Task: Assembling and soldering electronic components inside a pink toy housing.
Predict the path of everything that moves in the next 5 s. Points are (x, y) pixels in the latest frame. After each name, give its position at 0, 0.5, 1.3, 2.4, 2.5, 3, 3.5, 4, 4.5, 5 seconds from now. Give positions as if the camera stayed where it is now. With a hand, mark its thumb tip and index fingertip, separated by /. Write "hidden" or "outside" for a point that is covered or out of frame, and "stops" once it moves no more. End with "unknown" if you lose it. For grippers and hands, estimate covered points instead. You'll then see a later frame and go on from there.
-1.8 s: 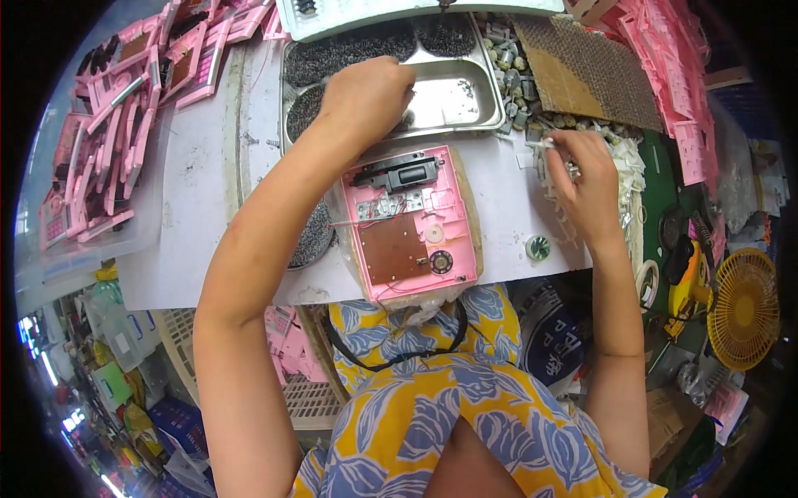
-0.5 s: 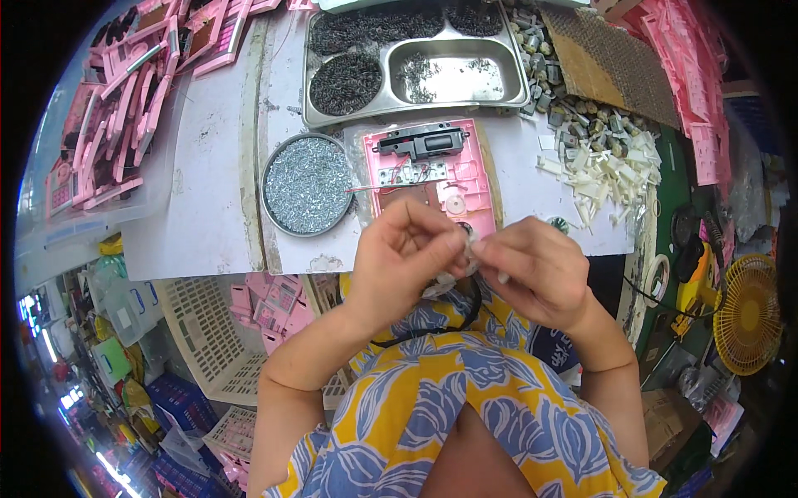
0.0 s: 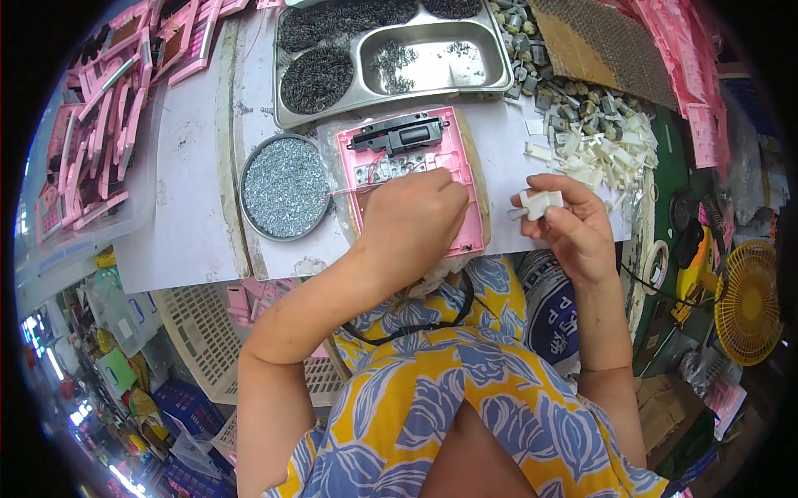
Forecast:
white plastic latch: (541, 203) (457, 196) stops
small metal spring: (515, 214) (434, 199) hidden hidden hidden hidden hidden hidden (430, 200) (430, 200)
small silver motor: hidden hidden hidden (607, 174) (601, 158) (614, 193) (558, 217) (563, 217) (494, 246) (489, 267)
left hand: (459, 210)/(455, 200) (419, 239)/(416, 229) (425, 240)/(429, 222) (580, 89)/(578, 72) (568, 32)/(568, 24) (573, 22)/(568, 14) (560, 95)/(564, 76) (469, 268)/(472, 248) (471, 271)/(463, 235) (464, 276)/(457, 261)
right hand: (548, 208)/(528, 184) (473, 209)/(470, 184) (529, 125)/(538, 105) (598, 195)/(612, 150) (592, 182)/(605, 139) (608, 215)/(619, 175) (563, 237)/(560, 206) (562, 237)/(564, 195) (494, 270)/(489, 215) (481, 284)/(493, 253)

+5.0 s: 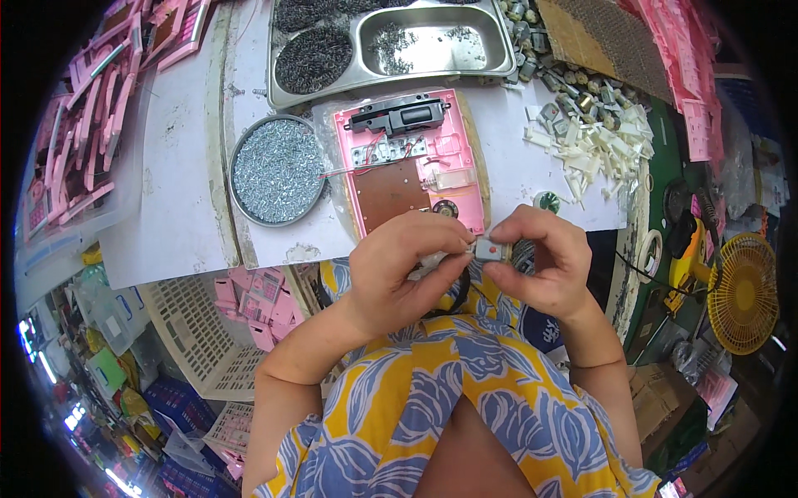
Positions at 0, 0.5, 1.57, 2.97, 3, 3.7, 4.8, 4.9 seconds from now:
small silver motor: (490, 250) (472, 254) (447, 143) hidden hidden (452, 141) stops
left hand: (464, 260)/(459, 244) (447, 257)/(443, 248) (370, 181)/(363, 173) (380, 168)/(372, 132) (380, 167)/(369, 128) (426, 172)/(427, 162) (410, 155)/(408, 144) (421, 157)/(418, 152)
right hand: (482, 268)/(494, 236) (475, 270)/(480, 248) (459, 151)/(459, 130) (431, 155)/(431, 140) (435, 154)/(434, 140) (456, 194)/(448, 177) (708, 247)/(704, 241) (715, 242)/(709, 241)

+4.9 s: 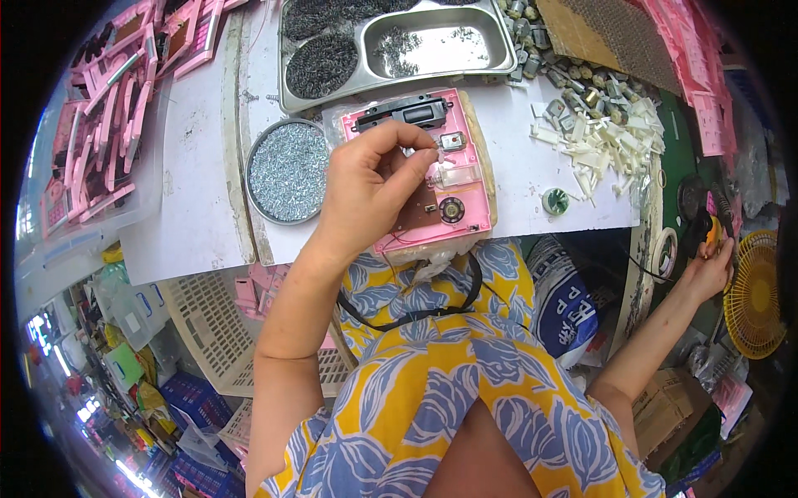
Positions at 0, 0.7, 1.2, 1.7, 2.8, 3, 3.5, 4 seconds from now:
black soldering iron: (716, 230) (583, 203) (537, 200) (533, 202) (534, 187) (532, 188) (541, 194) (560, 191)
left hand: (426, 157)/(424, 152) (446, 156)/(438, 148) (447, 158)/(439, 151) (447, 156)/(440, 146) (451, 151)/(444, 143) (449, 149)/(444, 141) (452, 152)/(447, 140) (393, 172)/(369, 134)
right hand: (731, 241)/(725, 240) (585, 215)/(597, 191) (532, 212)/(539, 187) (531, 214)/(539, 190) (528, 199)/(537, 173) (526, 201)/(534, 174) (532, 206)/(543, 183) (555, 203)/(567, 181)

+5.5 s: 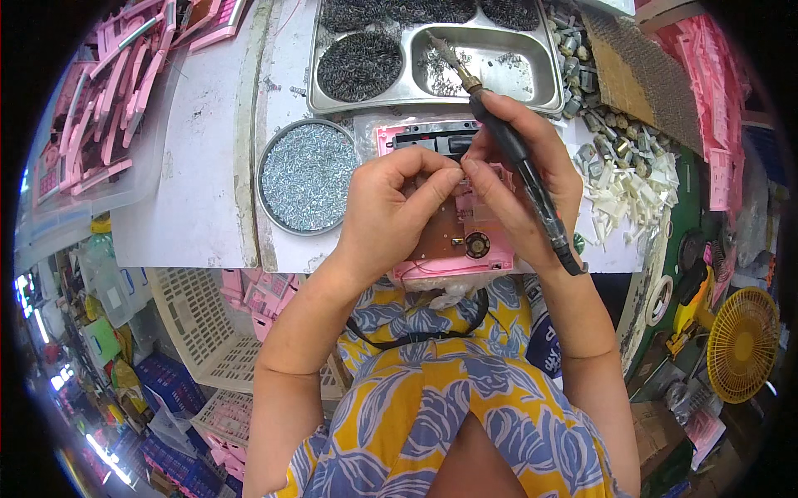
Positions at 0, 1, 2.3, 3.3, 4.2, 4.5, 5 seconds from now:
black soldering iron: (501, 131) (589, 149) (535, 219) (536, 218) (571, 215) (582, 214) (614, 211)
left hand: (454, 175)/(454, 177) (439, 170)/(436, 163) (440, 169)/(435, 168) (440, 166)/(432, 168) (440, 164)/(430, 169) (432, 174)/(425, 160) (482, 223)/(483, 213)
right hand: (471, 165)/(482, 98) (541, 177)/(581, 121) (517, 222)/(524, 197) (520, 220)/(515, 200) (560, 225)/(567, 195) (572, 222)/(580, 194) (593, 241)/(611, 207)

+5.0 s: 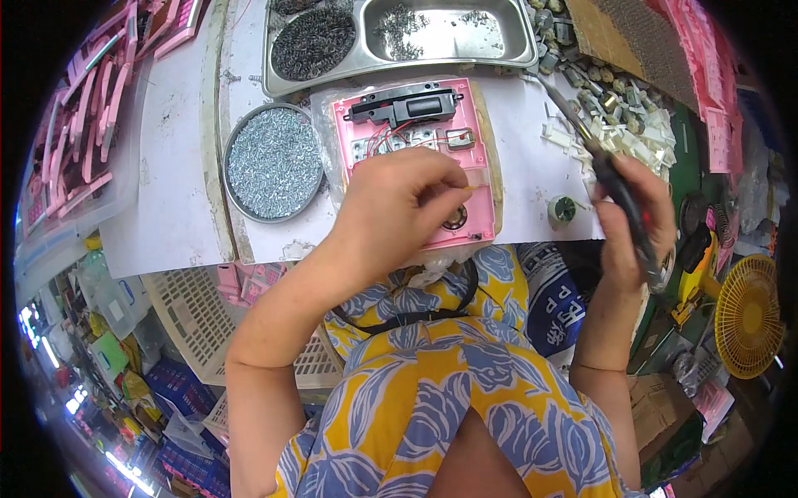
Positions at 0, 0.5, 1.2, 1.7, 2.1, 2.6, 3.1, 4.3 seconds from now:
black soldering iron: (603, 168) (479, 152) (581, 235) (552, 247) (548, 248) (584, 239) (565, 251) (558, 256)
left hand: (457, 192)/(456, 181) (441, 191)/(439, 184) (449, 199)/(448, 188) (448, 198)/(446, 189) (447, 200)/(449, 191) (449, 202)/(451, 193) (446, 208)/(454, 196) (446, 222)/(464, 201)
right hand: (581, 203)/(598, 163) (465, 178)/(450, 125) (571, 247)/(578, 215) (537, 254)/(539, 234) (532, 255)/(534, 235) (578, 248)/(579, 219) (553, 260)/(555, 237) (541, 264)/(541, 242)

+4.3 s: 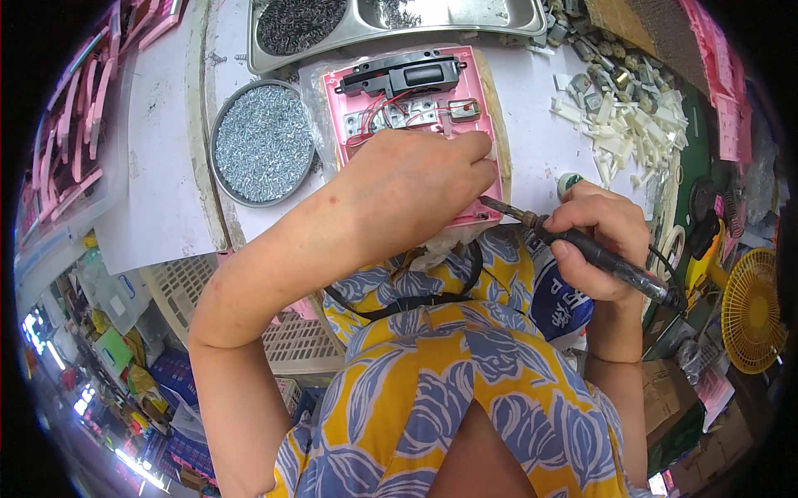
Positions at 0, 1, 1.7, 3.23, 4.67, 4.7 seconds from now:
black soldering iron: (571, 239) (720, 332) hidden hidden hidden hidden
pink plastic housing cover: hidden hidden hidden hidden (407, 63) (411, 79)
left hand: (449, 200)/(469, 178) (441, 175)/(454, 160) (434, 203)/(445, 177) (406, 216)/(428, 136) (351, 113)/(325, 48) (362, 127)/(329, 58)
right hand: (553, 247)/(554, 224) (730, 325)/(730, 325) (487, 230)/(495, 197) (649, 1)/outside (512, 122)/(543, 20) (488, 154)/(531, 40)

